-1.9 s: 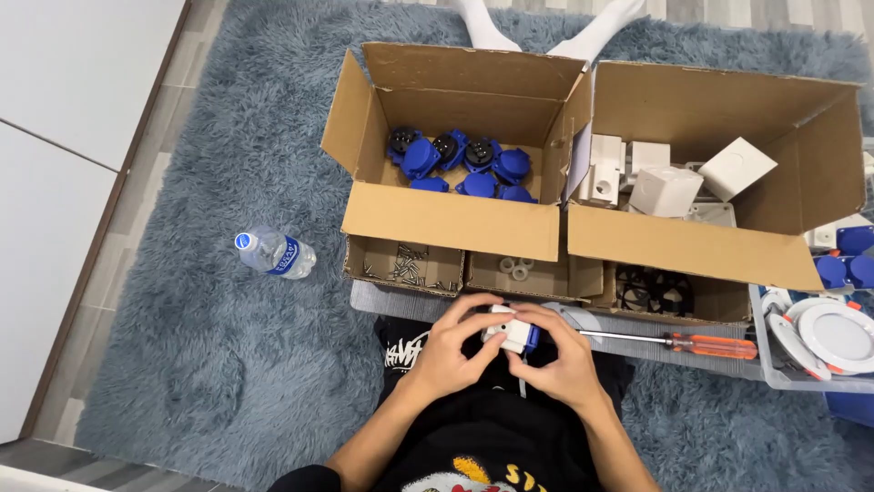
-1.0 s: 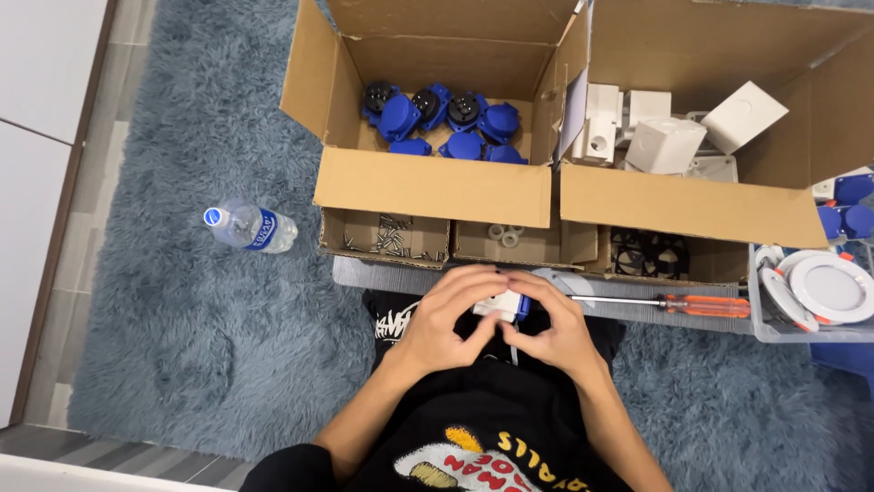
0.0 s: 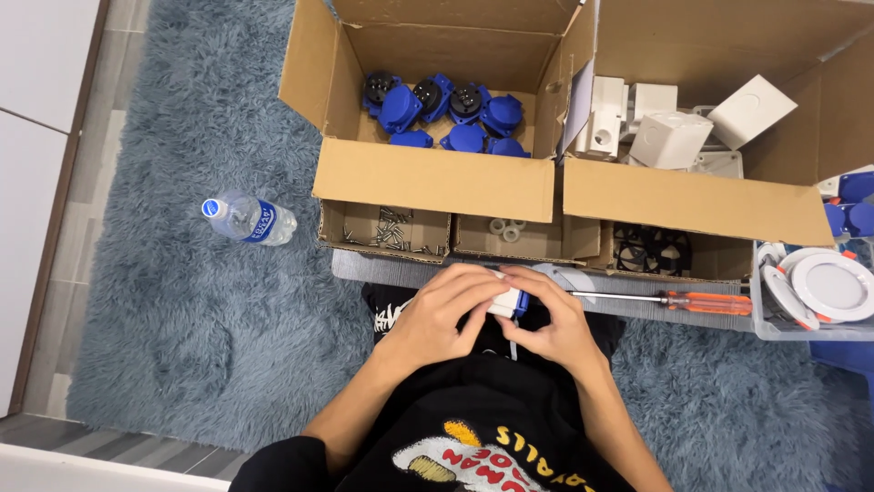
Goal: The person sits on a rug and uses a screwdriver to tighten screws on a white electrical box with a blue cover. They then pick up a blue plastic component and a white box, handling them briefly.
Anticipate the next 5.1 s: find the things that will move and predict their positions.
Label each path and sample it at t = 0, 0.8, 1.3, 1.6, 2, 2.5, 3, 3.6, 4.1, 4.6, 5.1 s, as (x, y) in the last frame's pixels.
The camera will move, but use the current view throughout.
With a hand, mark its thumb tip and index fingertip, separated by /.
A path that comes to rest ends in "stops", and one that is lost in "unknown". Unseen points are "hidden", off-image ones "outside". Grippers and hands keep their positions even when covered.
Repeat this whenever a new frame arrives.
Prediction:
orange-handled screwdriver: (665, 301) (665, 301) (665, 301) (665, 301) (665, 301) (660, 298) (664, 336) (640, 332) (637, 339) (634, 335) (636, 332)
small white grommet ring: hidden hidden (490, 285) (503, 244) (474, 226) stops
left hand: (489, 298)/(508, 290) (493, 297)/(505, 293) (500, 298)/(496, 305) (501, 261)/(506, 266) (506, 301)/(501, 297) (520, 314)/(515, 289) (528, 314)/(524, 281) stops
right hand: (499, 316)/(505, 278) (497, 315)/(502, 277) (498, 318)/(502, 279) (496, 314)/(503, 277) (566, 342)/(578, 317) (699, 314)/(707, 295) (716, 354)/(715, 338) (690, 346)/(689, 331) (692, 336)/(671, 348) (674, 340)/(661, 337) (667, 359)/(678, 341)

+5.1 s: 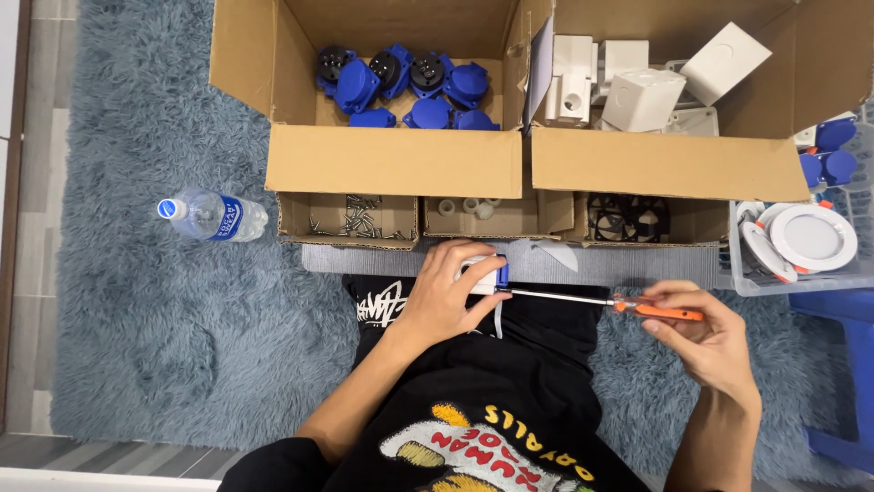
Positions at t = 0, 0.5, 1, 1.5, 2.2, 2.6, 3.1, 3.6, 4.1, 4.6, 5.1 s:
right hand: (649, 328)/(660, 310) (652, 324)/(656, 305) (652, 312)/(651, 301) (650, 309)/(651, 298) (649, 327)/(658, 302) (653, 323)/(658, 306) (653, 325)/(660, 307) (655, 327)/(661, 305) (650, 326)/(663, 298) (657, 321)/(656, 293) (668, 325)/(671, 310)

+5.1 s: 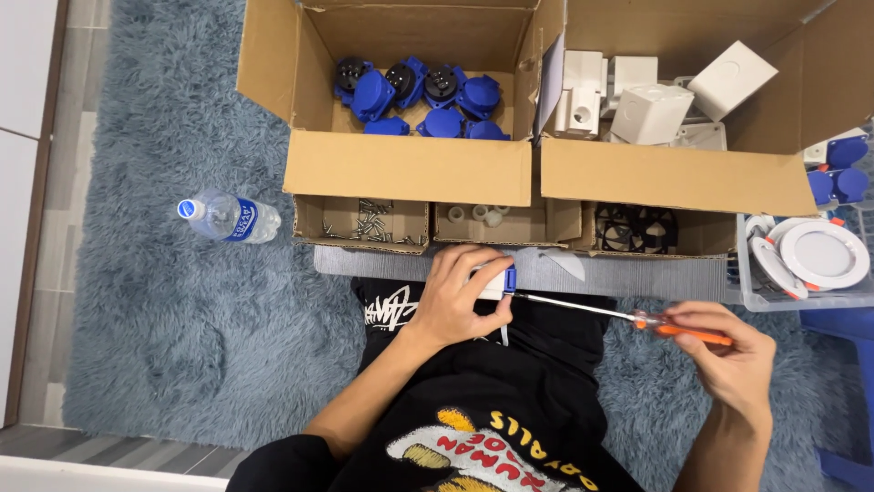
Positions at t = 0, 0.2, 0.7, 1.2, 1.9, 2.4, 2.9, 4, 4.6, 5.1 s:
orange-handled screwdriver: (638, 318) (648, 322) (671, 323) (665, 309) (652, 314) (636, 310) (628, 308) stops
small metal screw: (516, 295) (512, 291) (421, 250) hidden hidden hidden hidden hidden hidden hidden
left hand: (508, 292)/(509, 261) (512, 288)/(515, 278) (415, 249)/(416, 249) (485, 309)/(466, 291) (492, 288)/(501, 290) (520, 299)/(507, 274) (517, 297)/(510, 272) (516, 296)/(511, 272) (516, 298)/(518, 266) (516, 297)/(519, 266)
right hand: (675, 336)/(678, 322) (687, 341)/(692, 327) (721, 347)/(721, 326) (719, 339)/(719, 316) (711, 332)/(710, 317) (691, 327)/(690, 313) (673, 318)/(664, 304) (677, 308)/(657, 296) (668, 309)/(653, 302) (669, 307)/(655, 303)

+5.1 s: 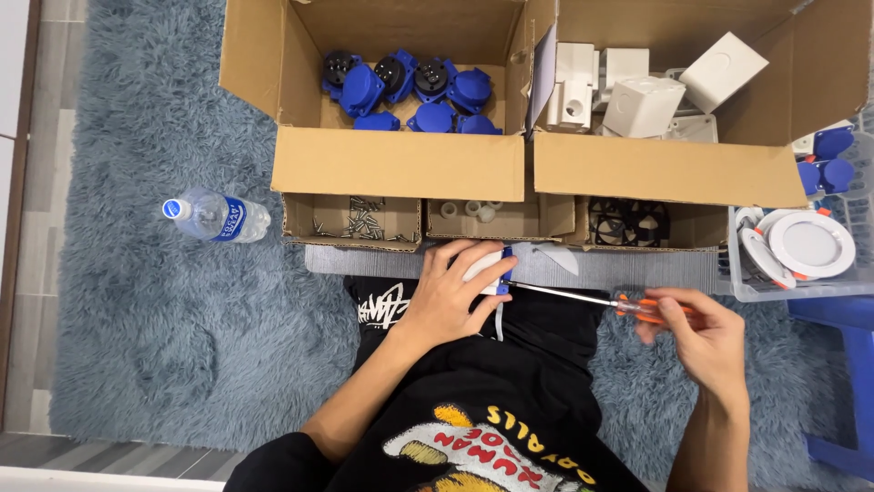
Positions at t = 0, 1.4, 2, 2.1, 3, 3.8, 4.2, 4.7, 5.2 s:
orange-handled screwdriver: (619, 305) (621, 304) (625, 308) (624, 307) (628, 304) (653, 308) stops
small metal screw: (505, 283) (504, 282) (503, 282) (503, 282) (504, 282) (417, 243) (362, 202) hidden hidden
left hand: (510, 293)/(513, 262) (510, 293)/(511, 261) (503, 290)/(511, 261) (502, 287)/(511, 260) (499, 280)/(509, 260) (411, 242)/(411, 240) (367, 198)/(346, 212) (495, 310)/(480, 273) (488, 296)/(484, 249)
right hand: (661, 300)/(648, 296) (662, 311)/(653, 296) (665, 304)/(653, 302) (660, 311)/(657, 303) (656, 327)/(665, 315) (687, 333)/(698, 321) (687, 337)/(695, 319) (701, 322)/(707, 306) (704, 318)/(705, 304)

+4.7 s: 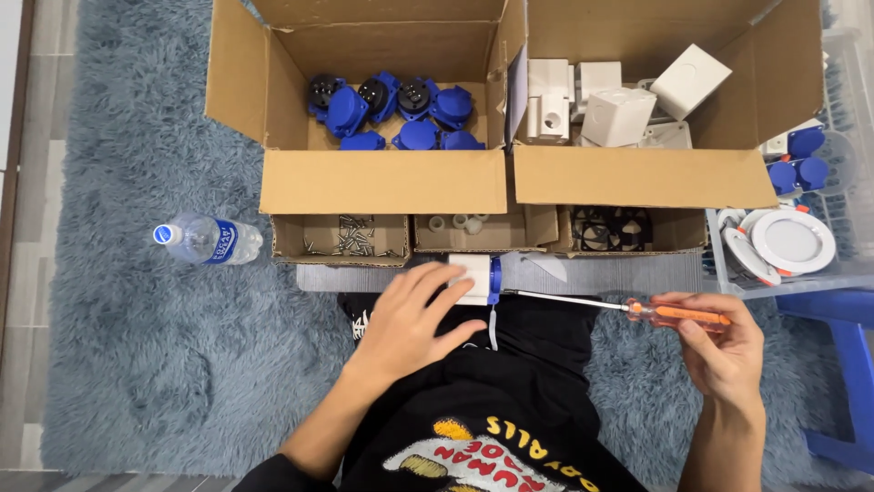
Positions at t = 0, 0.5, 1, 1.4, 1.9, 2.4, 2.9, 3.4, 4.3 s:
left hand: (484, 321)/(467, 285) (477, 308)/(470, 261) (478, 294)/(486, 287) (482, 295)/(485, 297) (501, 297)/(501, 290) (499, 296)/(508, 287) stops
right hand: (686, 323)/(690, 308) (688, 320)/(688, 306) (684, 320)/(683, 304) (678, 320)/(679, 307) (678, 321)/(679, 308) (685, 318)/(685, 306) (677, 317)/(673, 303) (653, 325)/(654, 311) (658, 330)/(667, 315)

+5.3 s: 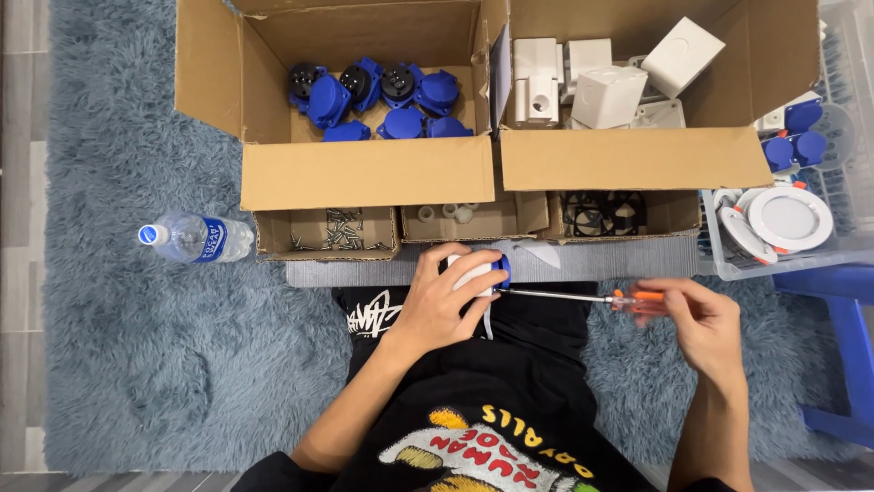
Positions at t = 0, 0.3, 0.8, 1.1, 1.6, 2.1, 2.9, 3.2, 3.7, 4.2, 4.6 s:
left hand: (493, 286)/(503, 276) (493, 287)/(502, 275) (495, 288)/(502, 277) (495, 287)/(502, 276) (497, 289)/(502, 277) (491, 290)/(501, 276) (491, 290)/(502, 278) (490, 290)/(502, 282) (498, 290)/(500, 281) (485, 289)/(492, 280) (481, 287)/(484, 292)
right hand: (663, 289)/(641, 287) (649, 305)/(650, 291) (652, 298)/(647, 291) (649, 316)/(664, 291) (652, 304)/(651, 293) (657, 291)/(647, 286) (656, 298)/(651, 292) (652, 313)/(659, 289) (657, 315)/(666, 304) (661, 315)/(669, 307) (664, 323)/(672, 327)

